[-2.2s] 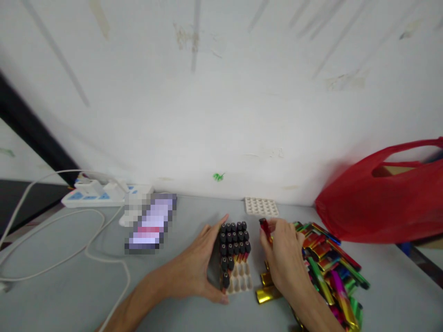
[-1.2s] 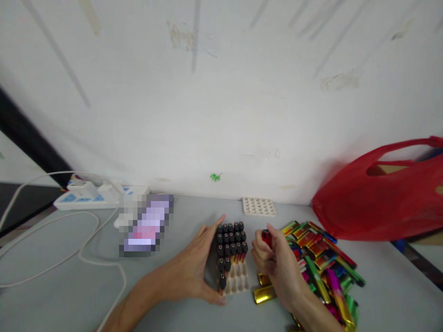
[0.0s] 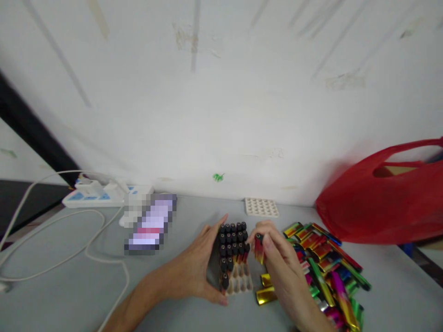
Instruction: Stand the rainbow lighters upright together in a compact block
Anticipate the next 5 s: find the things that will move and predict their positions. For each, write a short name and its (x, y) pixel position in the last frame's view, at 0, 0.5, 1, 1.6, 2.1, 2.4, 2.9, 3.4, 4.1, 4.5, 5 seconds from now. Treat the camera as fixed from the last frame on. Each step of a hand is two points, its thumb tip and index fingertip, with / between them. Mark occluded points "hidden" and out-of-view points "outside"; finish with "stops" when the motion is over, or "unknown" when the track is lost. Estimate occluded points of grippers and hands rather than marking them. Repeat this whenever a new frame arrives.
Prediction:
red and gold lighter: (259, 247) (238, 256) (237, 262) stops
green and gold lighter: hidden hidden hidden (275, 240) (264, 233) (269, 217) (269, 220) (268, 234) (272, 237) (271, 237) (270, 241)
left hand: (230, 309)/(225, 217) (228, 308)/(226, 217) (229, 309)/(226, 217) (230, 311)/(225, 217) (230, 311)/(224, 217) (232, 311)/(221, 213) (231, 309)/(232, 230) stops
right hand: (261, 235)/(249, 245) (235, 257)/(232, 254) (240, 252)/(236, 257) (276, 242)/(277, 242) (270, 236)/(264, 237) (272, 219)/(278, 225) (264, 226)/(266, 223) (266, 218)/(261, 233) (268, 223)/(276, 252) (269, 224)/(275, 253) (266, 224)/(272, 256)

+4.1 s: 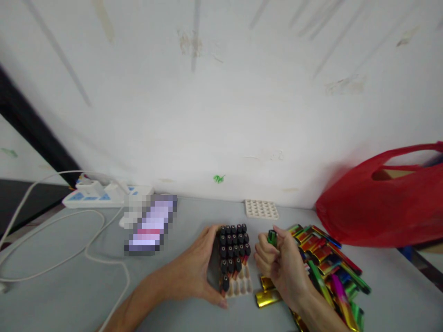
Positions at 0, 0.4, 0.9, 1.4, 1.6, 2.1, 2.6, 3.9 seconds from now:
green and gold lighter: (272, 239) (271, 239) (270, 243) (273, 243) (270, 243) (267, 242) (267, 245) (244, 261)
right hand: (268, 225)/(276, 254) (269, 226)/(275, 255) (267, 226)/(272, 258) (266, 230)/(274, 258) (267, 227)/(272, 258) (267, 226)/(265, 254) (263, 231)/(268, 259) (243, 257)/(242, 264)

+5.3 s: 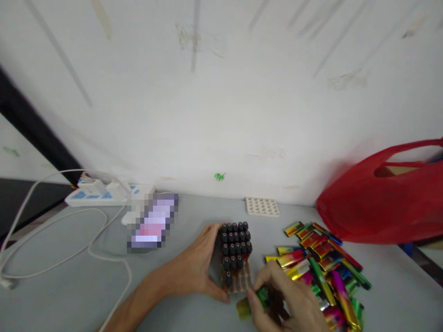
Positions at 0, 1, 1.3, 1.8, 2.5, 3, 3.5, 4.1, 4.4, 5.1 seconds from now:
silver and gold lighter: (298, 270) (298, 270) (298, 270) (274, 260) (274, 227) (275, 237) (275, 243) (279, 242) (275, 248) (280, 249)

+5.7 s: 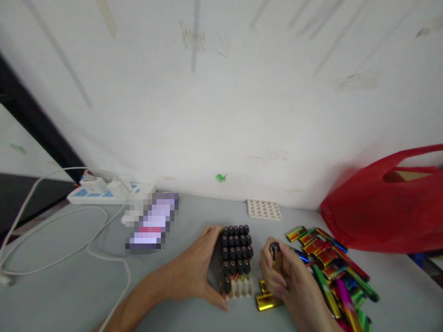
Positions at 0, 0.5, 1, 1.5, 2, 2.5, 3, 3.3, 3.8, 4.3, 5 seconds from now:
red and gold lighter: (240, 267) (240, 267) (240, 267) (240, 267) (240, 267) (240, 267) (241, 268) (242, 265) (242, 259) stops
green and gold lighter: (247, 267) (247, 267) (247, 267) (247, 267) (247, 267) (247, 267) (247, 267) (249, 263) (248, 256) stops
silver and gold lighter: (276, 255) (273, 258) (273, 262) (253, 267) (252, 264) (253, 266) (254, 266) (255, 261) (253, 253) stops
red and gold lighter: (275, 264) (275, 264) (275, 264) (275, 264) (275, 264) (277, 260) (274, 249) (269, 248) (275, 257) (278, 254) (274, 267)
left hand: (233, 317)/(237, 233) (230, 317)/(236, 233) (233, 316)/(237, 232) (231, 314)/(236, 235) (231, 314)/(236, 232) (231, 314)/(237, 232) (232, 319)/(235, 231) (235, 312)/(230, 218) (238, 305)/(225, 212) stops
right hand: (276, 241)/(270, 270) (272, 244)/(275, 280) (272, 239)/(265, 263) (252, 270)/(249, 268) (259, 267)/(252, 259) (271, 261)/(274, 263) (273, 235)/(270, 242) (270, 245)/(262, 241) (276, 237)/(260, 262) (279, 238)/(278, 275) (272, 248)/(273, 285)

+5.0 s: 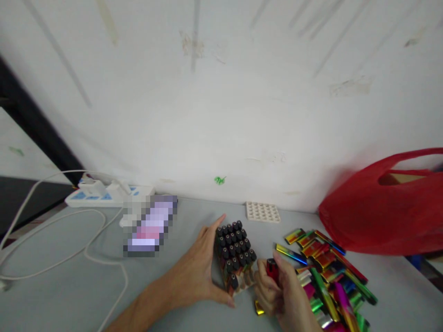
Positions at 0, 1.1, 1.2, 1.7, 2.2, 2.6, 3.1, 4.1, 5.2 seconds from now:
white slotted tray of lighters: (236, 257) (237, 257) (237, 258) (237, 257) (237, 258) (237, 257) (237, 258) (220, 253) (234, 250)
red and gold lighter: (242, 261) (242, 261) (242, 261) (242, 261) (242, 261) (242, 261) (242, 261) (218, 256) (235, 254)
green and gold lighter: (247, 258) (247, 258) (247, 258) (247, 258) (247, 258) (247, 258) (247, 258) (224, 259) (241, 254)
silver and gold lighter: (253, 256) (253, 256) (253, 256) (253, 256) (253, 256) (253, 256) (253, 256) (230, 263) (248, 254)
red and gold lighter: (273, 270) (275, 268) (272, 268) (257, 269) (257, 268) (256, 270) (257, 270) (226, 279) (249, 268)
silver and gold lighter: (265, 288) (265, 288) (265, 288) (265, 288) (265, 288) (265, 288) (265, 288) (281, 254) (281, 249)
left hand: (237, 309)/(224, 217) (237, 312)/(225, 218) (237, 312)/(225, 218) (236, 311)/(226, 217) (237, 311)/(225, 218) (237, 311)/(225, 216) (234, 309)/(226, 217) (213, 296)/(219, 212) (234, 283)/(217, 209)
right hand: (271, 250)/(272, 288) (280, 246)/(267, 261) (277, 248)/(266, 260) (262, 254)/(257, 261) (260, 260)/(258, 268) (256, 268)/(257, 274) (273, 278)/(269, 274) (265, 248)/(261, 249) (280, 237)/(280, 271)

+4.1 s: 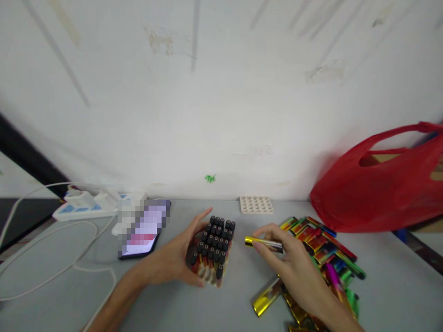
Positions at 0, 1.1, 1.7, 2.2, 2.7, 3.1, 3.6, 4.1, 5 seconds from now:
white slotted tray of lighters: (214, 250) (228, 245) stops
red and gold lighter: (211, 253) (228, 249) stops
green and gold lighter: (217, 255) (234, 248) stops
silver and gold lighter: (222, 258) (239, 247) stops
red and gold lighter: (219, 274) (240, 261) stops
silver and gold lighter: (264, 243) (267, 239) (265, 249) (266, 251) (268, 256) (233, 283) (230, 276) (225, 267) (226, 266)
left hand: (208, 292)/(211, 210) (230, 276)/(208, 208) (232, 283)/(211, 208) (228, 286)/(213, 210) stops
right hand: (255, 240)/(253, 241) (268, 228)/(271, 259) (263, 236)/(270, 269) (263, 239)/(273, 273) (270, 242)/(258, 258) (234, 297)/(228, 277) (236, 285)/(227, 270) (242, 274)/(229, 260) (274, 240)/(272, 236)

